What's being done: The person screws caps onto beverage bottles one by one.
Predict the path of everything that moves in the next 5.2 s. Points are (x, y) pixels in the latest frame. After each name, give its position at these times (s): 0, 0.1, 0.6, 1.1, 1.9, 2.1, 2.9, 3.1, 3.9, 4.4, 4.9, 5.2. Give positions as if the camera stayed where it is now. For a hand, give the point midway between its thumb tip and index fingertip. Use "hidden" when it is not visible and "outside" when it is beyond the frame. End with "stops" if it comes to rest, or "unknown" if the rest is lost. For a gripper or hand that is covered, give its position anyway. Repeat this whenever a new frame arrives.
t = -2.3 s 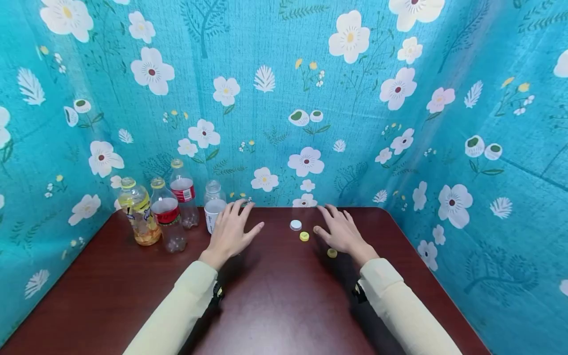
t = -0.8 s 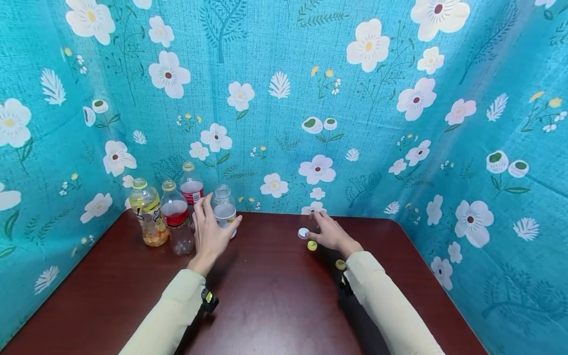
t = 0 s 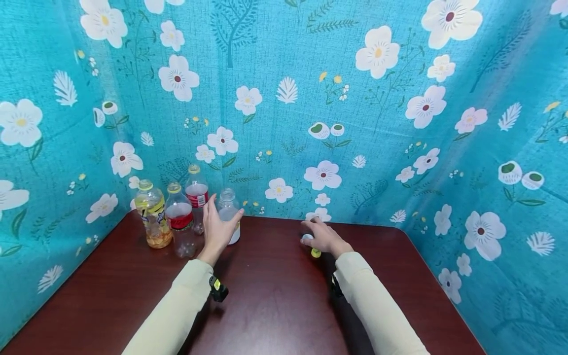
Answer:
small clear bottle with white label: (229, 215) (229, 215) (228, 216) (229, 216) (229, 217) (229, 217) (230, 219) (229, 220) (233, 224) (236, 226) (239, 231) (247, 233)

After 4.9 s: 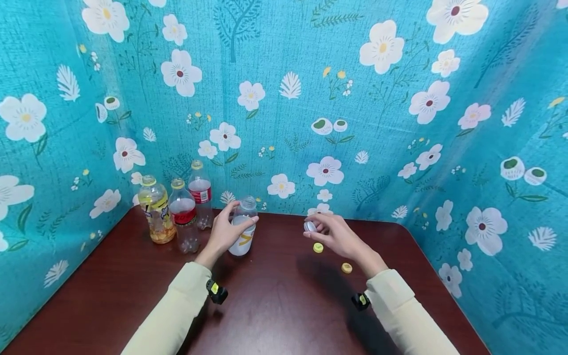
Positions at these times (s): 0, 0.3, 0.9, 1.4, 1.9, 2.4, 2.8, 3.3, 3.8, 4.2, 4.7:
small clear bottle with white label: (243, 227) (251, 229) (267, 237) (276, 241) (282, 245) stops
white bottle cap: (310, 227) (308, 231) (307, 223) (301, 217) (294, 215) (291, 218) (288, 219) (283, 219) (281, 218) (281, 219) (286, 219)
left hand: (253, 209) (261, 211) (279, 219) (289, 225) (296, 228) (296, 230) (295, 228) (290, 227) (288, 228) (288, 228) (293, 227)
right hand: (308, 230) (307, 234) (307, 226) (301, 219) (295, 217) (291, 221) (289, 222) (283, 222) (283, 221) (284, 220) (287, 219)

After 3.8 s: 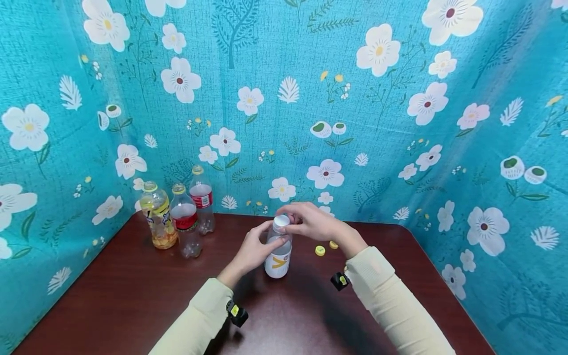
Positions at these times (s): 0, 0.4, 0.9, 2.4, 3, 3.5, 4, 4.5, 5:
white bottle cap: (281, 221) (281, 222) (286, 222) (293, 224) stops
left hand: (288, 231) (289, 231) (293, 230) (300, 231) stops
right hand: (283, 224) (284, 223) (287, 222) (295, 221) (294, 225) stops

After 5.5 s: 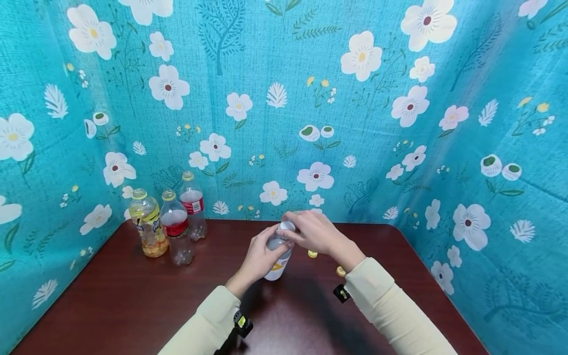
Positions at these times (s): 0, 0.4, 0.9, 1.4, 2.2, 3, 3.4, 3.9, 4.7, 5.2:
small clear bottle with white label: (279, 253) (278, 254) (277, 251) (270, 236) (260, 211) stops
white bottle cap: (287, 228) (287, 228) (283, 226) (275, 213) (260, 188) stops
left hand: (295, 233) (295, 234) (292, 232) (283, 219) (267, 191) (267, 193) (260, 190) (249, 193) (203, 200) (172, 201)
right hand: (285, 230) (285, 230) (293, 232) (316, 236) (340, 264) (343, 272) stops

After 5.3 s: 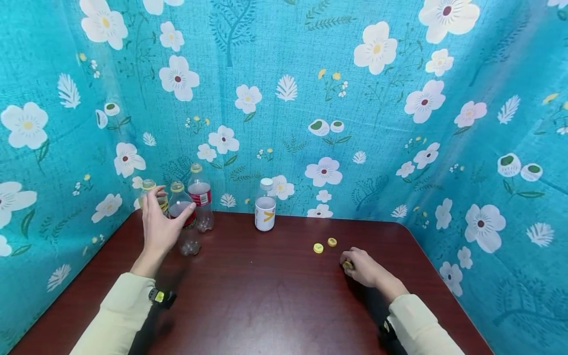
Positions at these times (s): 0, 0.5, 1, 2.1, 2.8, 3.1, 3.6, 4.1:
clear cola bottle with red label: (184, 219) (184, 219) (187, 218) (225, 222) (231, 223) (233, 223) (237, 224) (247, 228)
orange-yellow bottle cap: (347, 265) (345, 263) (340, 258) (327, 248) (325, 248) (323, 246) (320, 237) (317, 235)
left hand: (181, 195) (185, 197) (192, 199) (234, 203) (239, 201) (241, 203) (247, 205) (259, 208)
right hand: (349, 268) (347, 266) (341, 260) (327, 253) (327, 254) (325, 250) (320, 239) (319, 239)

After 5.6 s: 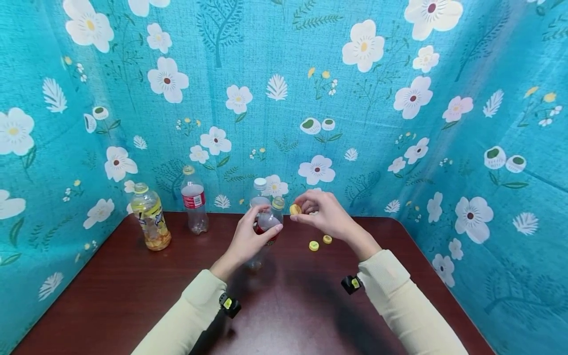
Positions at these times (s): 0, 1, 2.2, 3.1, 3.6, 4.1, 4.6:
clear cola bottle with red label: (266, 233) (275, 237) stops
left hand: (281, 217) (290, 220) (291, 220) (291, 221) stops

